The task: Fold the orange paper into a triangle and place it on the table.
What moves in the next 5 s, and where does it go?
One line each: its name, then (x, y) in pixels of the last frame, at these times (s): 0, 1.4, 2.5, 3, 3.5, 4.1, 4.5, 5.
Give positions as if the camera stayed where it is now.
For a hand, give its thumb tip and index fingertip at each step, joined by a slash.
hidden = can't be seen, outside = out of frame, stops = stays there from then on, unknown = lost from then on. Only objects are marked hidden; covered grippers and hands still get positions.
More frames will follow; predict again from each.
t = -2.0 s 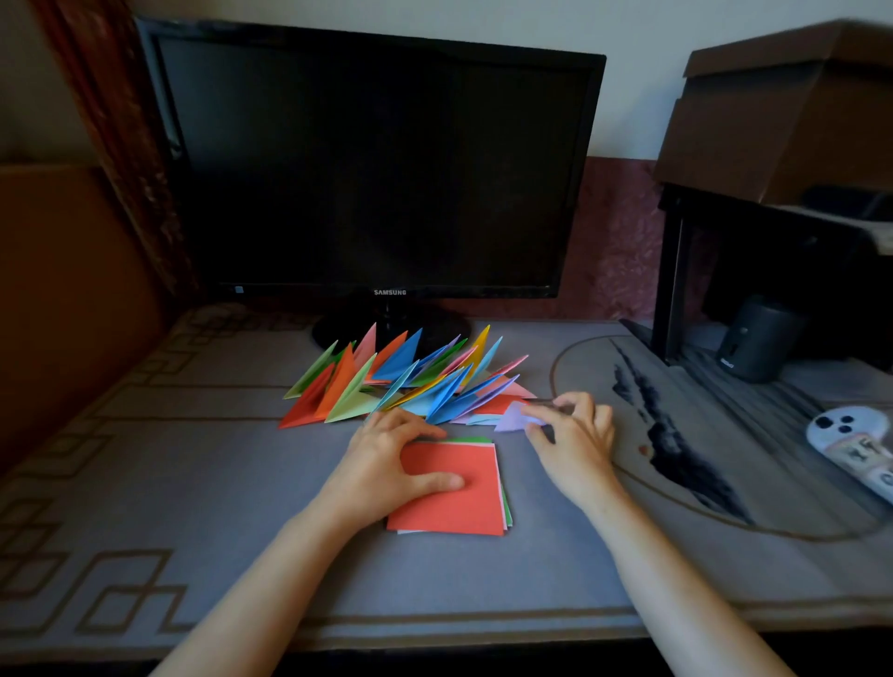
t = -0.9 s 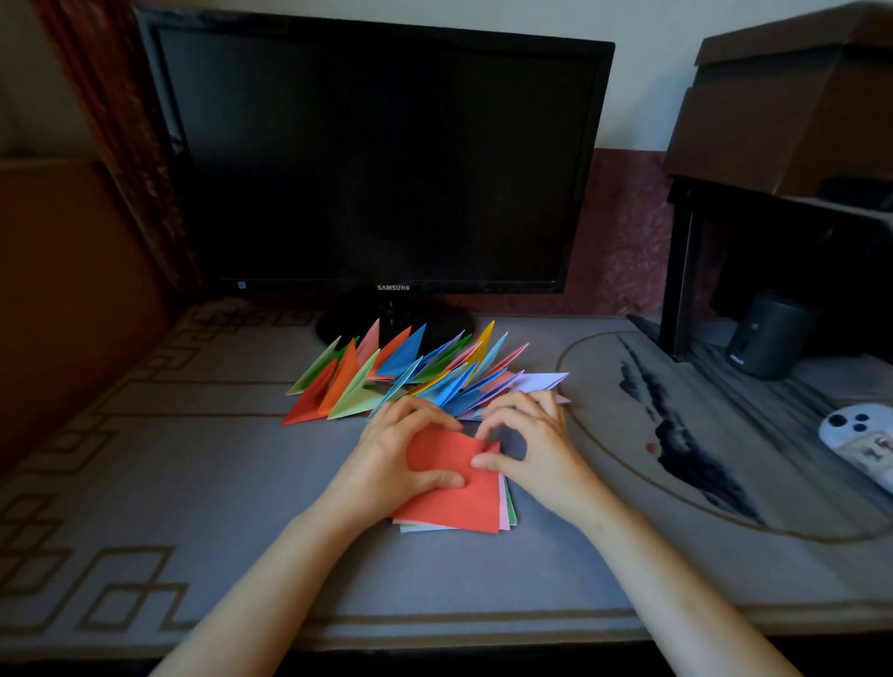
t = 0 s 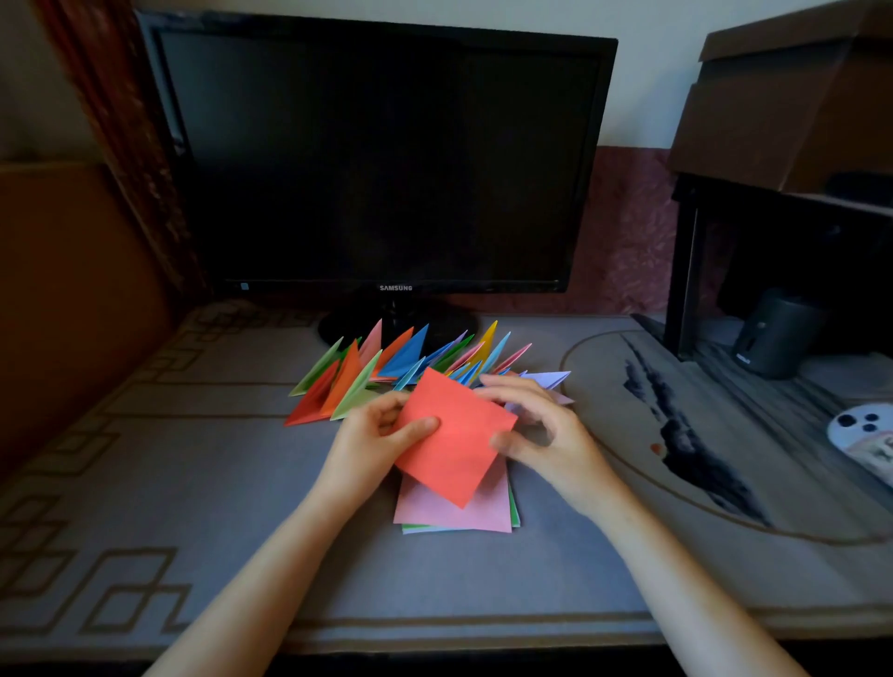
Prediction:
orange paper: (455, 436) (459, 424) (474, 400) (455, 395) (437, 396) (457, 412) (466, 405) (475, 416)
left hand: (436, 421)/(436, 408) (463, 450)/(456, 442) (457, 420)/(441, 379) (445, 417)/(426, 389) (420, 402)/(420, 399) (445, 424)/(452, 412) (465, 439)/(461, 411) (459, 438)/(460, 426)
right hand: (477, 437)/(470, 397) (466, 446)/(479, 406) (487, 418)/(493, 414) (466, 437)/(478, 394) (503, 399)/(490, 372) (478, 435)/(472, 424) (480, 424)/(479, 426) (462, 443)/(475, 396)

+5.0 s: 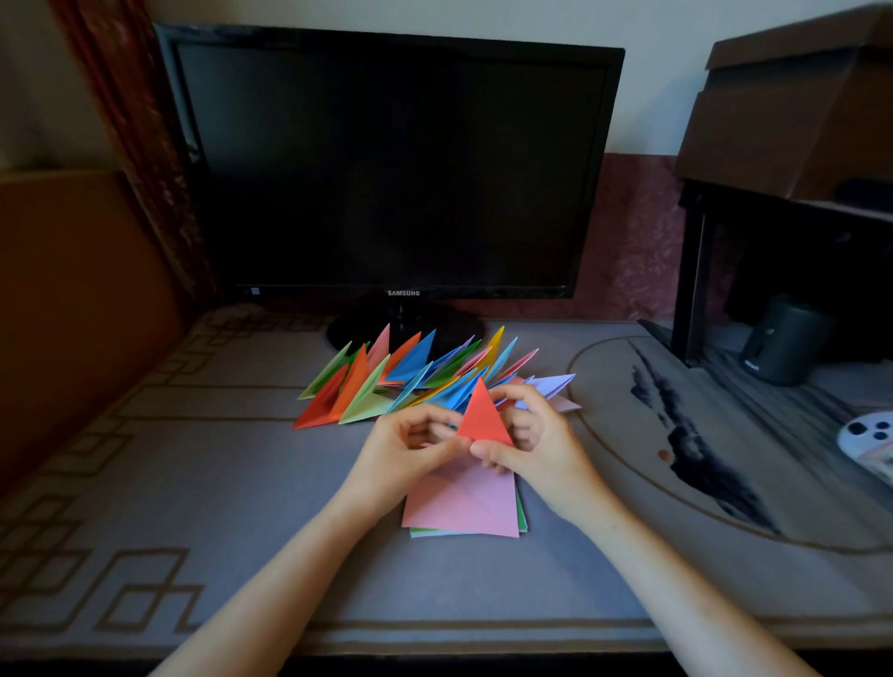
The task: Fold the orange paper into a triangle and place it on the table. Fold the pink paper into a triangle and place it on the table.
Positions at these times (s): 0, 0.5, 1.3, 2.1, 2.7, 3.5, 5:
orange paper: (483, 420) (464, 422) (498, 427) (526, 407) (554, 398) stops
pink paper: (460, 497) (460, 497) (460, 497) (466, 491) (463, 490) (464, 481) (466, 428)
left hand: (467, 443)/(468, 430) (446, 413)/(459, 403) (467, 448)/(462, 415) (482, 488)/(466, 436) (479, 483)/(471, 432) (451, 441)/(460, 401) (441, 394)/(465, 417)
right hand: (469, 447)/(483, 400) (474, 434)/(478, 396) (518, 416)/(510, 415) (542, 419)/(542, 391) (473, 461)/(476, 431) (485, 454)/(492, 446) (484, 440)/(487, 435)

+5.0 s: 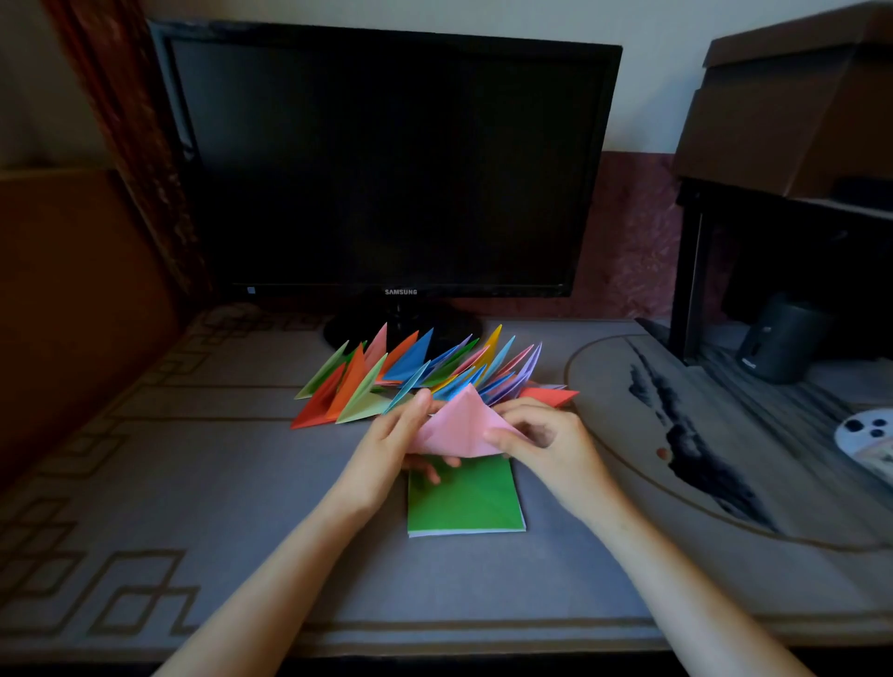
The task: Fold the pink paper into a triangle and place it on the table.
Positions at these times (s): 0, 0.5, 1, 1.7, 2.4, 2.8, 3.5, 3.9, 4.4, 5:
pink paper: (465, 427) (470, 426) (473, 429) (490, 401) (458, 401) (425, 385) (455, 412) (466, 405) (467, 412) (473, 414)
left hand: (439, 393)/(464, 416) (468, 453)/(457, 431) (472, 457)/(456, 444) (411, 393)/(412, 358) (448, 418)/(443, 402) (415, 396)/(411, 386) (448, 423)/(456, 414) (466, 435)/(469, 419) (465, 439)/(465, 424) (462, 430)/(462, 414)
right hand: (483, 439)/(485, 434) (472, 452)/(485, 400) (474, 454)/(481, 435) (495, 429)/(502, 412) (471, 446)/(478, 419) (478, 442)/(483, 412) (486, 435)/(480, 425) (490, 423)/(484, 429) (477, 437)/(489, 394) (472, 441)/(468, 431)

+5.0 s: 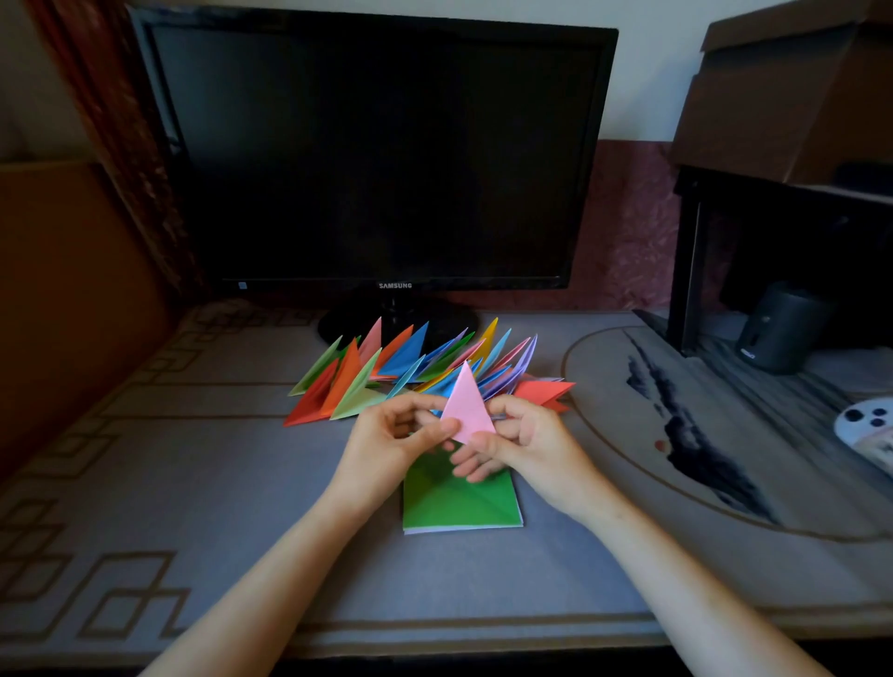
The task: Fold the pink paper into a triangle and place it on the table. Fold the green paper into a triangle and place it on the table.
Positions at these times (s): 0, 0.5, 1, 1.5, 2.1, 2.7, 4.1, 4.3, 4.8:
pink paper: (466, 409) (453, 448) (439, 430) (282, 435) (257, 438) stops
green paper: (460, 493) (460, 493) (460, 493) (460, 493) (460, 493) (454, 484) (424, 413) (438, 423) (429, 427)
left hand: (458, 425)/(457, 408) (461, 424)/(470, 391) (442, 430)/(434, 395) (272, 421)/(277, 405) (376, 396)/(386, 391) (442, 473)/(437, 418) (411, 425)/(418, 412) (410, 411)/(428, 425) (439, 456)/(426, 438)
right hand: (468, 436)/(464, 426) (464, 424)/(469, 418) (463, 422)/(467, 418) (479, 418)/(476, 425) (464, 437)/(468, 424) (462, 450)/(470, 435) (449, 438)/(449, 427) (456, 434)/(459, 429) (445, 448)/(456, 413)

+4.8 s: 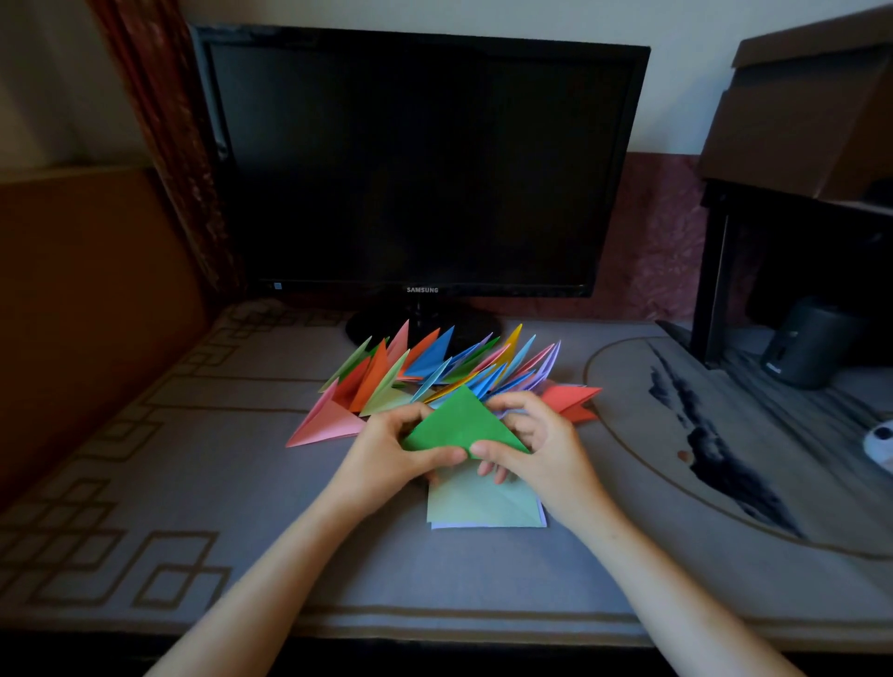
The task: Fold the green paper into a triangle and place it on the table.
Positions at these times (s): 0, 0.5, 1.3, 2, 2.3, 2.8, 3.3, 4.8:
green paper: (462, 424) (480, 410) (475, 415) (459, 398) (462, 403) (475, 417) (467, 414) (375, 432)
left hand: (466, 455)/(452, 437) (433, 419)/(423, 411) (444, 420)/(446, 405) (442, 424)/(449, 410) (464, 441)/(454, 415) (465, 450)/(462, 430) (451, 427)/(446, 414) (354, 410)/(355, 405)
right hand: (471, 447)/(483, 414) (488, 431)/(495, 416) (452, 447)/(463, 412) (487, 427)/(485, 417) (488, 424)/(492, 423) (469, 443)/(477, 417) (464, 449)/(471, 407) (481, 433)/(474, 437)

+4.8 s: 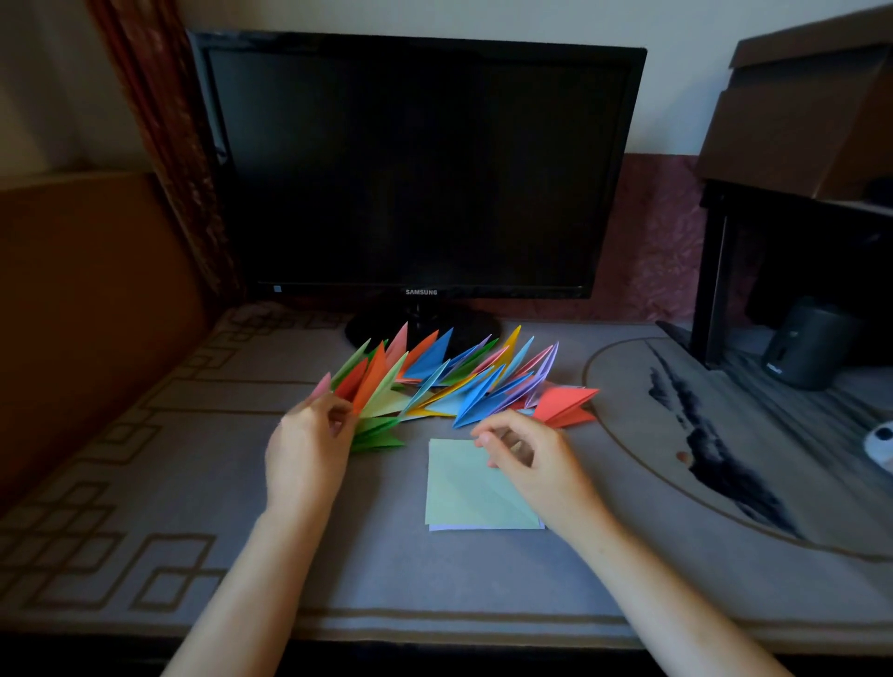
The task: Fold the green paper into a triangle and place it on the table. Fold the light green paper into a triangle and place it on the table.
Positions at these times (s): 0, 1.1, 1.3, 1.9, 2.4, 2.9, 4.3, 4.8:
green paper: (373, 434) (330, 445) stops
light green paper: (479, 486) (476, 463) (474, 459) (453, 427) (445, 421) (453, 424) (479, 394) (439, 408)
left hand: (353, 413)/(354, 407) (459, 448)/(454, 396) (455, 435)/(443, 385) (431, 421)/(435, 412) (430, 420)/(437, 411) (474, 456)/(459, 428) (457, 433)/(446, 407) (434, 413)/(437, 401)
right hand: (479, 435)/(472, 439) (495, 434)/(506, 435) (497, 423)/(511, 424) (511, 417)/(486, 403) (486, 450)/(476, 428) (481, 438)/(494, 404) (496, 416)/(499, 408) (512, 403)/(494, 382)

